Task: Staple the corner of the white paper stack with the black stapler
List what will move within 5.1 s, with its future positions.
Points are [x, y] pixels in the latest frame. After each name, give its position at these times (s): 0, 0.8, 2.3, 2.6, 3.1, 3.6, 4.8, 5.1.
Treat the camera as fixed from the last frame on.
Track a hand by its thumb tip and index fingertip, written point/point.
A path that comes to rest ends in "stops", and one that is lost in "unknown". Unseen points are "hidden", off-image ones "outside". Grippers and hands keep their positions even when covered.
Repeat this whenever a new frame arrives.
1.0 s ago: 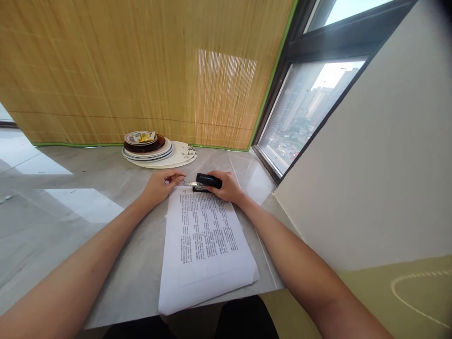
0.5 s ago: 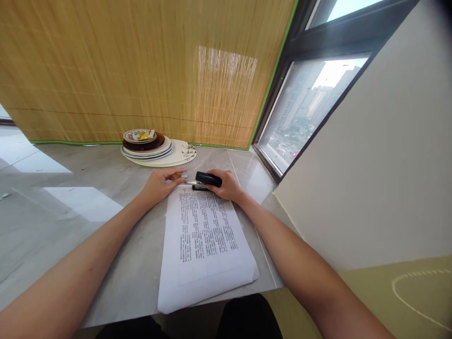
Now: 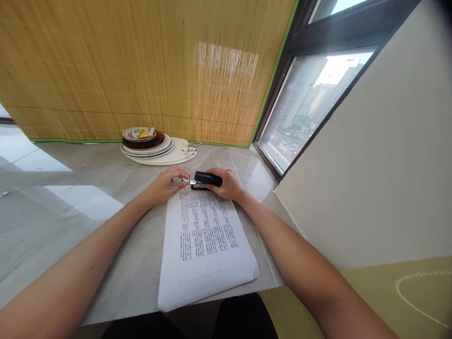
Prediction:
black stapler: [206, 180] [205, 182] [201, 179] [211, 174] [232, 174] [230, 195] [210, 197] [211, 197]
white printed paper stack: [205, 241] [205, 241] [205, 241] [205, 241] [195, 237] [188, 237] stops
left hand: [188, 183]/[191, 181] [191, 185]/[192, 183] [187, 178]/[187, 176] [192, 186]/[195, 181] [201, 208]/[209, 193] [204, 216]/[216, 198] [206, 219]/[213, 202] [206, 219]/[212, 203]
right hand: [207, 186]/[203, 175] [206, 187]/[202, 176] [199, 186]/[199, 175] [207, 178]/[208, 169] [231, 178]/[231, 173] [225, 204]/[230, 198] [203, 185]/[209, 194] [205, 187]/[210, 193]

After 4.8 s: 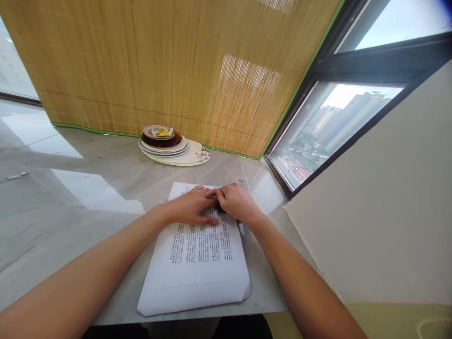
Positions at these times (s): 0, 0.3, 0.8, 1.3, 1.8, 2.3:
black stapler: [222, 204] [223, 205] [230, 206] [240, 208] [243, 205] [246, 189]
white printed paper stack: [196, 246] [197, 246] [197, 246] [196, 247] [197, 245] [206, 234]
left hand: [218, 226]/[225, 210] [218, 226]/[224, 210] [215, 226]/[226, 197] [215, 225]/[223, 192] [217, 213]/[225, 198] [206, 187]/[211, 185]
right hand: [217, 191]/[220, 201] [218, 193]/[221, 200] [218, 201]/[218, 202] [236, 223]/[232, 209] [244, 217]/[238, 209] [238, 194]/[240, 192]

